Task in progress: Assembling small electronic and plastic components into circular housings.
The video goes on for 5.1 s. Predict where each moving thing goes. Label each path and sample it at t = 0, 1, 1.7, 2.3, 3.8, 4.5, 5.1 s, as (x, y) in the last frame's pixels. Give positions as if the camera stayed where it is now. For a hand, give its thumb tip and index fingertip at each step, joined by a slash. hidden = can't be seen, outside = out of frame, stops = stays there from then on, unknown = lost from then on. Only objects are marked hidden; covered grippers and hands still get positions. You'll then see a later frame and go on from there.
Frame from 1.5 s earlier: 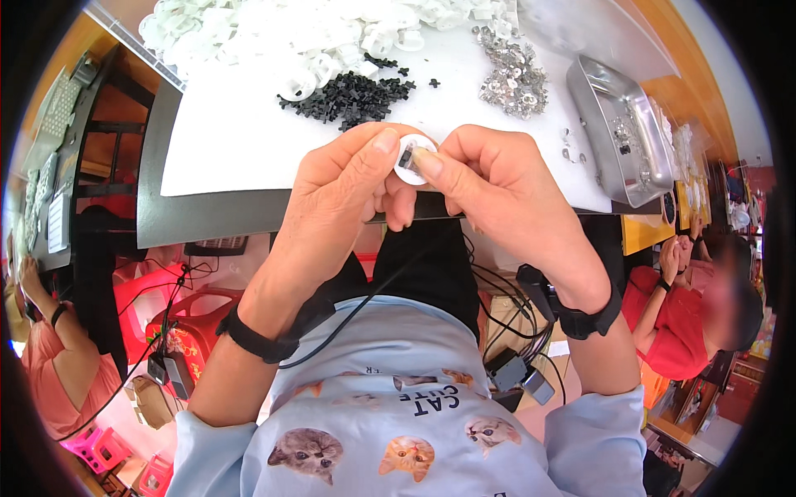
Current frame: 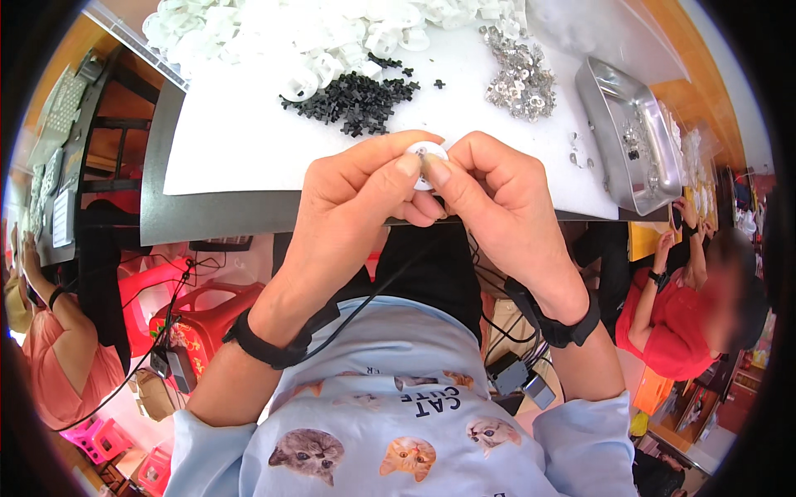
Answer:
right hand: (437, 165)/(450, 191) (438, 169)/(449, 191) (438, 172)/(445, 193) (434, 169)/(443, 191) (434, 167)/(440, 168) (440, 166)/(453, 174) (436, 166)/(455, 174)

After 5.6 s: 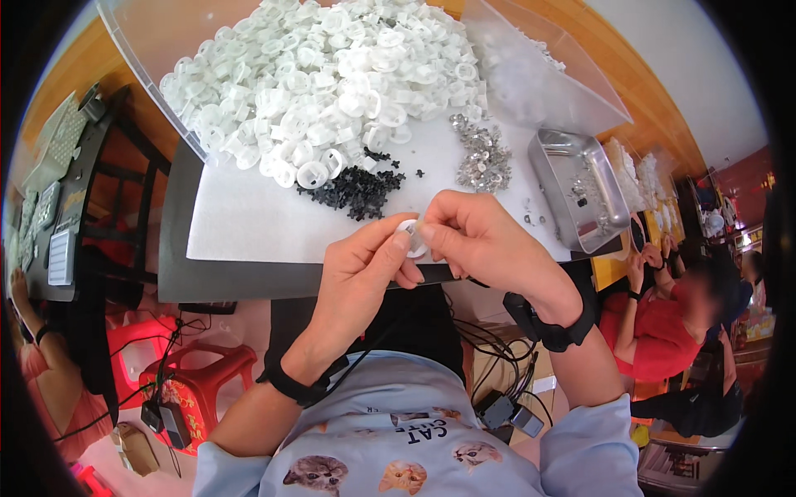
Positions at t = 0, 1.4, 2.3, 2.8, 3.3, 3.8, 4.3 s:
white round plastic housing: hidden (387, 119) (411, 229) (422, 225) (415, 236) stops
right hand: (420, 229)/(438, 246) (398, 139)/(413, 138) (423, 218)/(426, 242) (435, 211)/(433, 245) (429, 229)/(430, 249) (514, 195)/(507, 188) (506, 192)/(505, 188)

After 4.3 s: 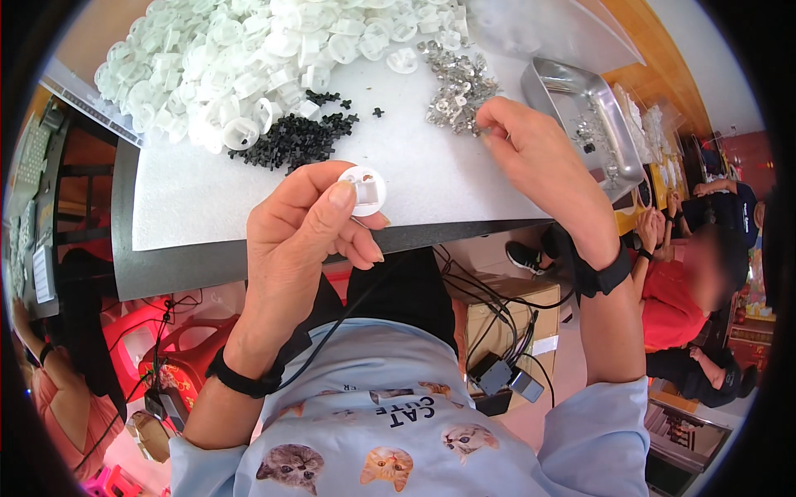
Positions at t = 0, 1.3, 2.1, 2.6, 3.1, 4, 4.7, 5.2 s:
white round plastic housing: (362, 191) (377, 199) (378, 199) (371, 191) (362, 193) (351, 173) (358, 176) (351, 193)
small metal contact clip: hidden (384, 204) (381, 202) (368, 194) (358, 193) hidden hidden (345, 194)
left hand: (338, 182)/(363, 174) (360, 191)/(379, 174) (355, 187)/(383, 174) (346, 183)/(374, 168) (332, 184)/(364, 166) (337, 188)/(347, 159) (340, 200)/(346, 164) (319, 194)/(349, 164)
right hand: (496, 132)/(494, 127) (404, 199)/(409, 196) (403, 196)/(410, 195) (410, 213)/(388, 199) (394, 212)/(375, 194) (366, 198)/(370, 195) (372, 201)/(375, 200) (391, 190)/(394, 183)

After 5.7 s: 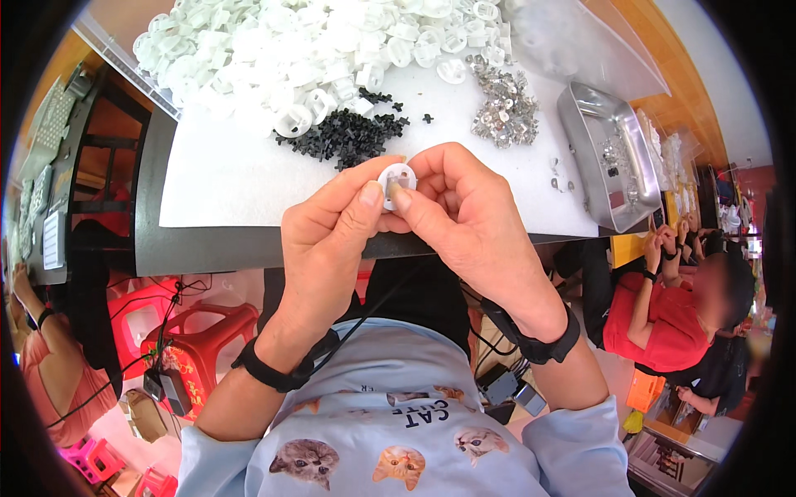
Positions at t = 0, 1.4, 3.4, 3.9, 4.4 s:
small black plastic insert: (428, 118) hidden hidden hidden (383, 180)
right hand: (401, 192)/(415, 186) (441, 122)/(449, 120) (450, 159)/(448, 154) (449, 160)/(456, 157) (404, 178)/(410, 176)

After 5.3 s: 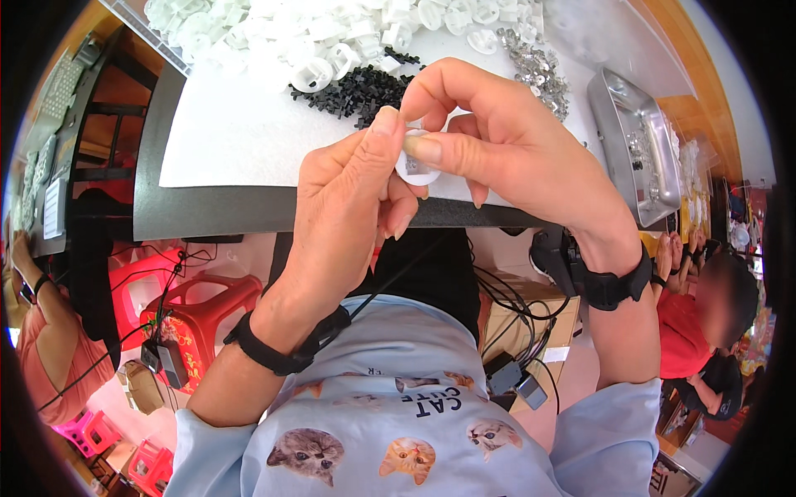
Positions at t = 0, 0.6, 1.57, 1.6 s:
white round plastic housing: (419, 158) (424, 155) (437, 164) (439, 165)
small black plastic insert: (413, 147) (415, 152) (434, 158) (434, 159)
left hand: (379, 119)/(423, 154) (391, 126)/(432, 137) (424, 159)/(446, 142) (425, 159)/(447, 143)
right hand: (415, 145)/(421, 132) (441, 162)/(460, 180) (453, 170)/(471, 184) (453, 171)/(471, 185)

